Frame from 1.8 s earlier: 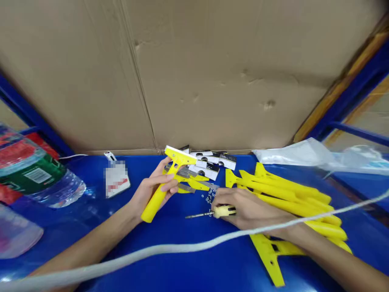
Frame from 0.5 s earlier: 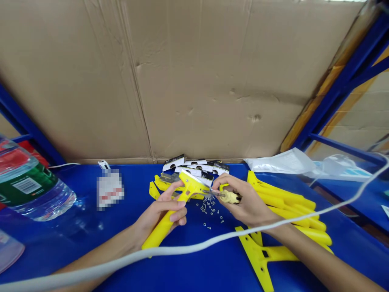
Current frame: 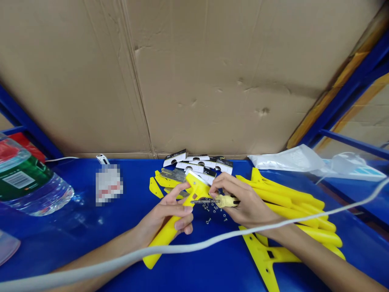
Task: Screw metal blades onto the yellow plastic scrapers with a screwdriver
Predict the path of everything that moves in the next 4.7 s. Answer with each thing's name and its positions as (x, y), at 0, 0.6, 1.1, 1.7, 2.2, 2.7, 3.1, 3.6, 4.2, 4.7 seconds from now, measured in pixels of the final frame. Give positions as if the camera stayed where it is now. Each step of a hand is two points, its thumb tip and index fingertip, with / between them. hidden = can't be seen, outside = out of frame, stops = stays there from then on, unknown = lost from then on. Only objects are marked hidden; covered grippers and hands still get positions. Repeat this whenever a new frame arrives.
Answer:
yellow plastic scraper: (179, 216) (180, 215) (180, 213) (182, 214) (182, 217) (183, 218) (184, 219) (180, 212) (177, 206) (176, 209)
yellow and black screwdriver: (220, 201) (217, 199) (227, 186) (224, 189) (223, 187) (223, 190) (223, 190) (225, 186) (230, 162) (223, 169)
left hand: (194, 211)/(195, 186) (194, 213)/(194, 188) (194, 211)/(195, 186) (196, 214)/(194, 189) (198, 217)/(197, 192) (197, 217)/(195, 192) (198, 218)/(196, 194) (194, 209)/(192, 186) (190, 200)/(184, 179) (191, 201)/(187, 180)
right hand: (220, 197)/(213, 198) (212, 199)/(210, 198) (213, 190)/(215, 193) (210, 196)/(214, 196) (209, 200)/(215, 193) (209, 201)/(217, 194) (210, 203)/(218, 194) (211, 195)/(221, 185) (228, 164)/(241, 150) (225, 170)/(239, 160)

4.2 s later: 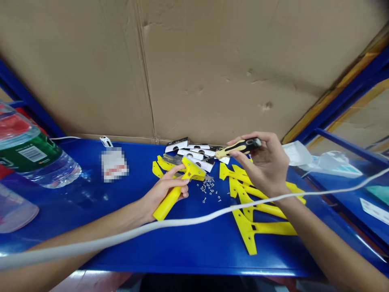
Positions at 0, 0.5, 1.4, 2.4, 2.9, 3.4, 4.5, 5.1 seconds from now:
yellow and black screwdriver: (231, 150) (225, 156) (207, 145) (205, 150) (203, 145) (207, 143) (210, 145) (210, 145)
right hand: (229, 152)/(243, 140) (226, 157)/(239, 149) (200, 150)/(206, 141) (207, 158)/(200, 147) (201, 154)/(200, 141) (209, 151)/(201, 143) (210, 154)/(200, 141) (210, 153)/(201, 138)

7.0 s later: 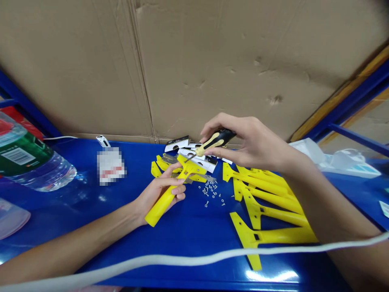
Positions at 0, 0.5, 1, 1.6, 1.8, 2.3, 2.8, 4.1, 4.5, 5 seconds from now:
yellow plastic scraper: (174, 187) (173, 187) (169, 182) stops
yellow and black screwdriver: (210, 144) (210, 145) (225, 135) (221, 140) (221, 139) (218, 142) stops
left hand: (185, 183)/(182, 163) (184, 182)/(183, 161) (179, 174)/(175, 157) (180, 175)/(176, 156) (179, 175)/(175, 158) (180, 176)/(176, 157) (180, 176)/(176, 159) (181, 177)/(177, 158) (180, 176)/(176, 158) (179, 174)/(175, 157)
right hand: (207, 154)/(204, 142) (208, 156)/(202, 138) (221, 144)/(222, 132) (218, 146)/(218, 139) (219, 147)/(218, 139) (216, 149)/(214, 144) (215, 153)/(211, 145) (216, 151)/(216, 142) (213, 154)/(216, 145) (216, 151)/(217, 144)

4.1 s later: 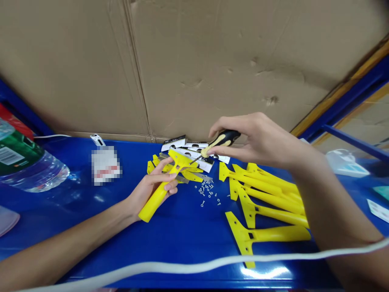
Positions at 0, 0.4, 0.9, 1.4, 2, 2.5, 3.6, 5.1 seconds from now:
yellow plastic scraper: (165, 183) (165, 182) (165, 182) (165, 181) (164, 181) (165, 182) (157, 172) (159, 175)
yellow and black screwdriver: (215, 145) (213, 147) (214, 145) (213, 146) (215, 146) (215, 145) (205, 134) (207, 133)
left hand: (177, 177)/(174, 158) (177, 176)/(173, 158) (175, 174)/(172, 156) (175, 175)/(171, 156) (175, 174)/(171, 156) (176, 175)/(172, 157) (168, 168)/(166, 146) (170, 170)/(169, 150)
right hand: (211, 151)/(212, 143) (209, 154)/(212, 145) (212, 152)/(213, 144) (213, 153)/(217, 142) (215, 151)/(228, 140) (218, 152)/(218, 132) (206, 137)/(204, 126) (204, 140)/(196, 118)

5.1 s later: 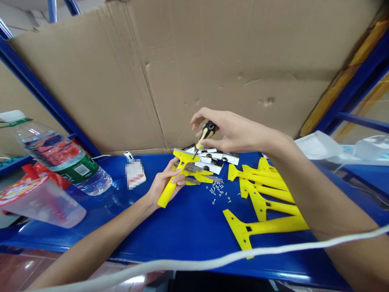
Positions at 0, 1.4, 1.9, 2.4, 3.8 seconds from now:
yellow plastic scraper: (174, 177) (174, 176) (163, 158) (157, 153) (192, 94)
yellow and black screwdriver: (202, 140) (203, 143) (206, 136) (186, 149) (232, 125)
left hand: (182, 172)/(180, 156) (182, 171)/(180, 156) (167, 153)/(161, 145) (160, 149)/(157, 141) (201, 92)/(187, 64)
right hand: (200, 145)/(193, 130) (200, 150)/(206, 144) (205, 147)/(212, 145) (185, 157)/(191, 151) (215, 133)/(216, 133)

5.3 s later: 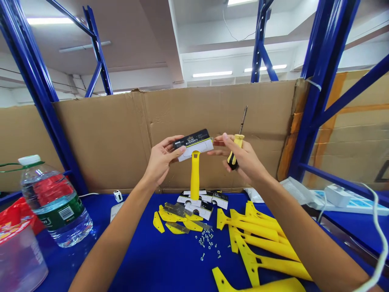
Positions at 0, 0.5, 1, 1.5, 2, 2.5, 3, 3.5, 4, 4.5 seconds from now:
yellow plastic scraper: (195, 166) (202, 178) (211, 161) (209, 164) (209, 164) (209, 164) (208, 159) (183, 174) (124, 283) (120, 278)
yellow and black screwdriver: (238, 144) (209, 161) (220, 152) (219, 152) (225, 152) (215, 155) (213, 157) (216, 158) (231, 166) (253, 278)
black and white cardboard blade sleeve: (193, 145) (192, 154) (202, 143) (200, 145) (203, 144) (194, 147) (201, 147) (176, 151) (135, 239) (135, 236)
left hand: (187, 148)/(184, 138) (186, 155)/(184, 140) (200, 155)/(199, 138) (195, 155)/(195, 141) (194, 156)/(196, 153) (179, 136)/(188, 146) (207, 167)/(203, 139) (170, 155)/(170, 153) (135, 236)/(134, 225) (133, 238)/(131, 224)
right hand: (220, 136)/(215, 141) (196, 164)/(191, 172) (202, 155)/(207, 158) (201, 159)/(205, 159) (206, 163)/(202, 155) (199, 164)/(199, 150) (200, 162)/(217, 127) (205, 166)/(206, 157) (223, 181)/(222, 180) outside/(260, 290)

